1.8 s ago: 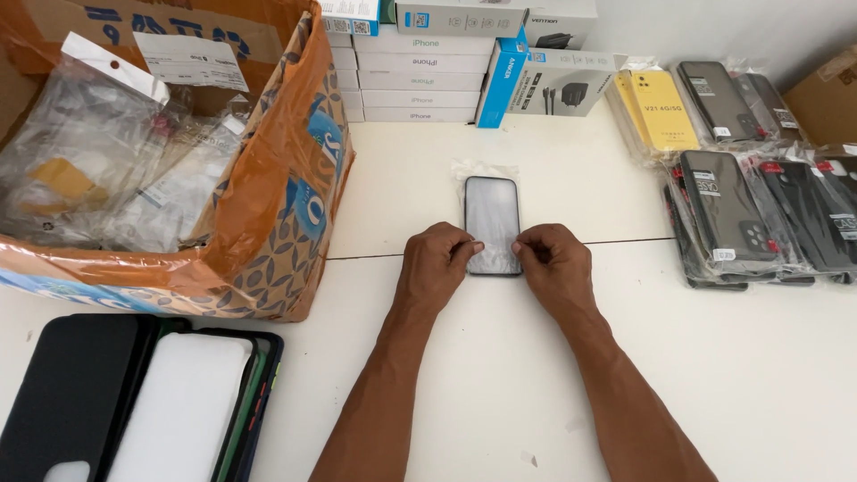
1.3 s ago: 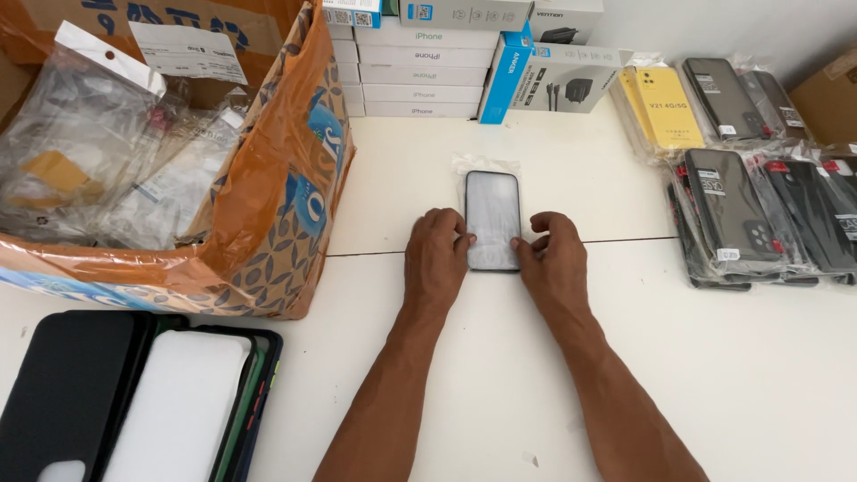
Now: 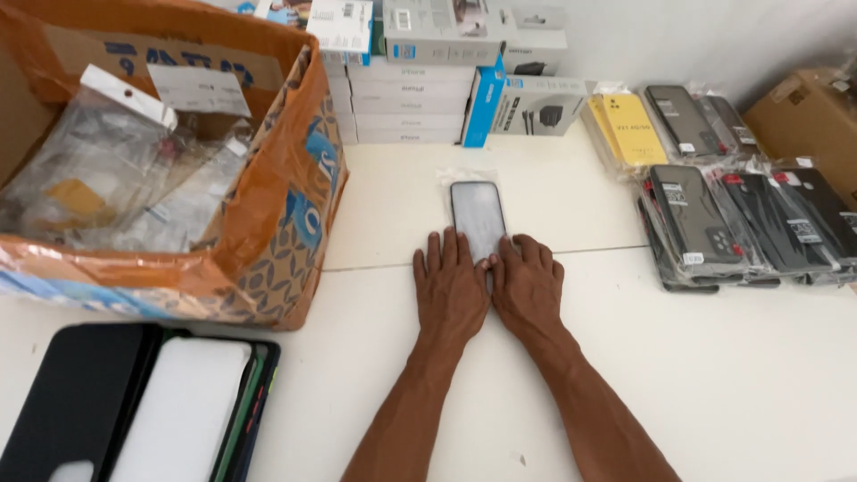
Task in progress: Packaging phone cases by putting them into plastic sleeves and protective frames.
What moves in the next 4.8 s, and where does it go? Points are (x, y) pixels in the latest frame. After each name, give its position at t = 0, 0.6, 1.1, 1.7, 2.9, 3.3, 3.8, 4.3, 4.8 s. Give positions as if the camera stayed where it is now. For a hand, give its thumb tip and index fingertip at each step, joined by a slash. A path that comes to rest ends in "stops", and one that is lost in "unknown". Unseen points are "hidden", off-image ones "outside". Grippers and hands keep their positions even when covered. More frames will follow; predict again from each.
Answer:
black phone case in clear plastic sleeve: (479, 225) (470, 234) (453, 223) (458, 223) (466, 272) (474, 265) (472, 271) (428, 241) (427, 249)
left hand: (483, 258)/(460, 236) (457, 257)/(454, 245) (474, 237)/(464, 235) (466, 245)/(465, 258) (416, 227)/(452, 230) (454, 244)/(447, 226) (453, 236)/(445, 224) (393, 225)/(381, 214) (392, 223)/(384, 215)
right hand: (493, 259)/(500, 243) (500, 259)/(502, 245) (488, 253)/(487, 245) (480, 254)/(487, 237) (506, 249)/(492, 243) (527, 243)/(519, 223) (495, 246)/(492, 240) (479, 272)/(477, 260) (477, 280)/(475, 286)

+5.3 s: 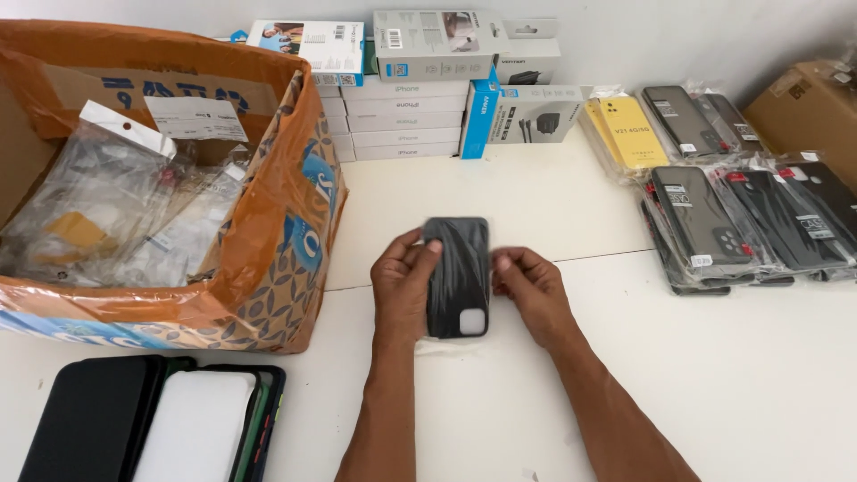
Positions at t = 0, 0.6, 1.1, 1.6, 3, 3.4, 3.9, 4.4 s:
black phone case in clear plastic sleeve: (457, 277) (473, 299) (491, 224) (468, 231) (469, 247) (465, 246) (478, 253) (485, 245)
left hand: (435, 244)/(428, 229) (472, 258)/(461, 239) (443, 239)/(399, 228) (399, 234)/(386, 217) (483, 290)/(473, 259) (473, 280)/(465, 255) (469, 269)/(470, 251) (481, 270)/(479, 251)
right hand: (499, 261)/(487, 254) (495, 265)/(493, 242) (525, 247)/(537, 238) (493, 263)/(498, 244) (508, 254)/(512, 246) (506, 262)/(499, 253) (500, 266)/(489, 275) (502, 255)/(495, 244)

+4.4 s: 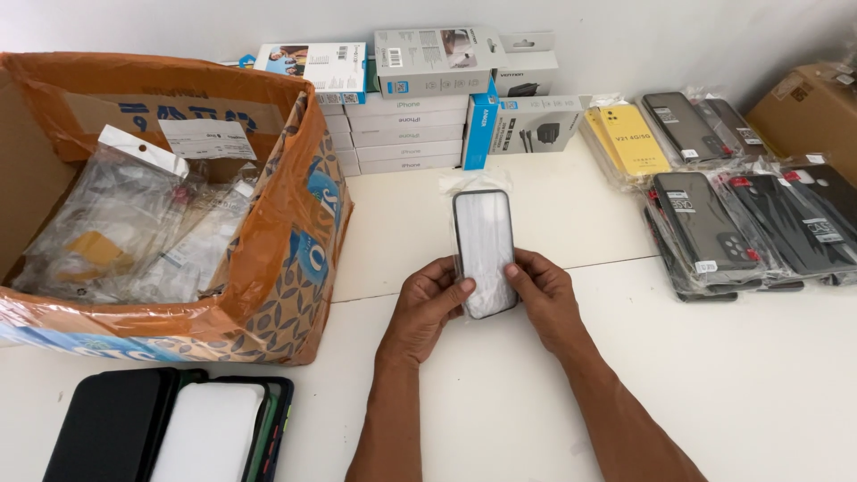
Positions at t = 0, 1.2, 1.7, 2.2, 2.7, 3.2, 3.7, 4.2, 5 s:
black phone case in clear plastic sleeve: (485, 253) (463, 265) (448, 283) (455, 267) (467, 250) (468, 250) (467, 250) (456, 250) (436, 248)
left hand: (480, 277)/(479, 259) (460, 253)/(455, 251) (399, 243)/(419, 254) (410, 237)/(426, 238) (455, 258)/(448, 238) (450, 261)/(440, 243) (439, 248)/(439, 238) (426, 245)/(425, 238) (398, 244)/(401, 241)
right hand: (502, 262)/(496, 251) (492, 276)/(483, 262) (478, 291)/(468, 279) (485, 278)/(477, 265) (496, 267)/(495, 252) (486, 275)/(492, 251) (485, 275)/(487, 254) (471, 289)/(478, 256) (472, 303)/(472, 272)

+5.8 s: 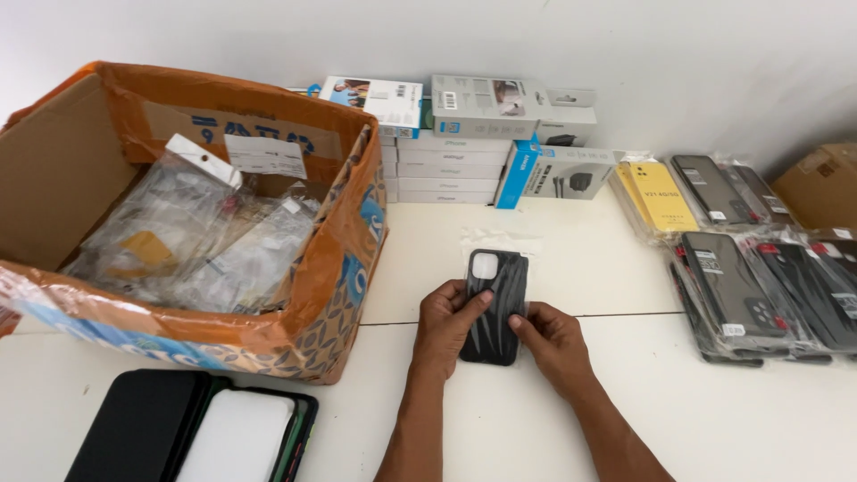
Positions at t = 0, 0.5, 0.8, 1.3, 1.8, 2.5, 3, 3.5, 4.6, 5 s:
black phone case in clear plastic sleeve: (491, 307) (502, 319) (501, 319) (501, 320) (501, 320) (504, 321) (504, 317) (508, 314) (498, 296) (502, 289)
left hand: (491, 294)/(487, 287) (486, 284)/(492, 297) (482, 279)/(485, 279) (479, 276)/(483, 284) (480, 275)/(481, 283) (484, 277)/(485, 284) (486, 282)/(483, 288) (489, 290)/(485, 279) (476, 288)/(475, 271) (481, 290)/(477, 271)
right hand: (513, 318)/(506, 317) (518, 312)/(507, 310) (517, 311)/(505, 305) (518, 313)/(505, 304) (517, 314)/(504, 305) (518, 311)/(504, 307) (522, 309)/(509, 311) (529, 303)/(514, 308) (524, 310)/(522, 287) (526, 305)/(527, 281)

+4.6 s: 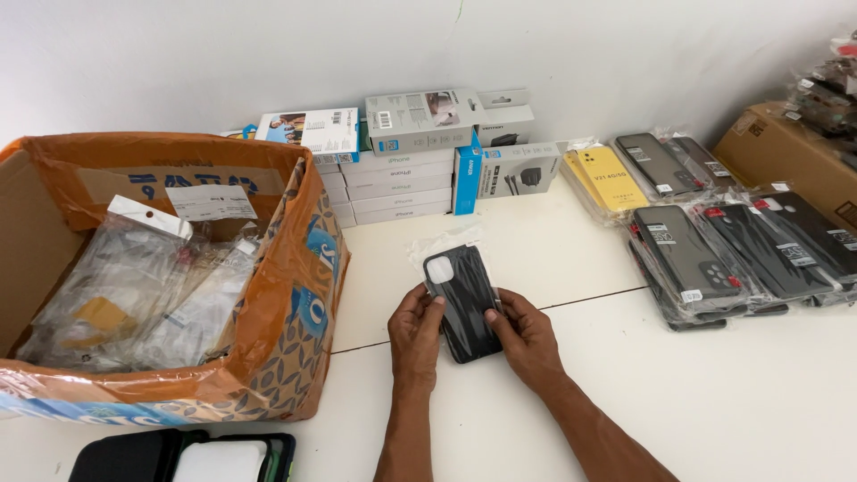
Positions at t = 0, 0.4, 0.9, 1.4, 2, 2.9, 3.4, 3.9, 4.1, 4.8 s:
black phone case in clear plastic sleeve: (463, 303) (466, 295) (515, 261) (683, 226) (842, 225) (839, 239) outside outside outside outside
left hand: (439, 298)/(437, 282) (444, 299)/(439, 281) (484, 278)/(478, 267) (627, 241)/(611, 228) (778, 257)/(755, 240) (769, 287)/(766, 271) outside outside outside outside
right hand: (490, 312)/(485, 289) (491, 307)/(489, 283) (549, 280)/(545, 253) (693, 242)/(700, 217) (777, 280)/(817, 229) (804, 265)/(820, 237) outside outside outside outside

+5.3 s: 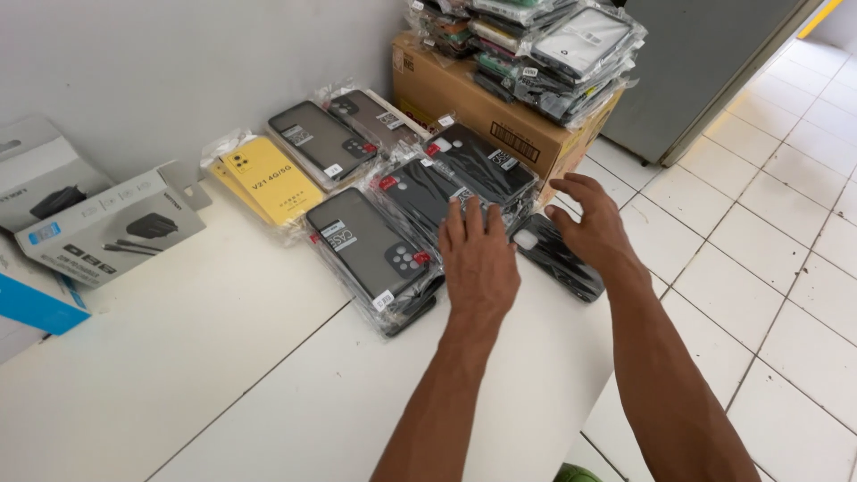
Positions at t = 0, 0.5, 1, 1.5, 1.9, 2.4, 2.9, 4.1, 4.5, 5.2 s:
left hand: (511, 249)/(493, 210) (472, 250)/(470, 216) (486, 248)/(475, 201) (219, 426)/(190, 396) outside outside outside outside unknown
right hand: (546, 206)/(549, 181) (502, 213)/(497, 188) (500, 207)/(498, 179) (294, 339)/(272, 316) (170, 455)/(163, 407) (177, 459)/(179, 432) (182, 449)/(177, 412) outside outside unknown

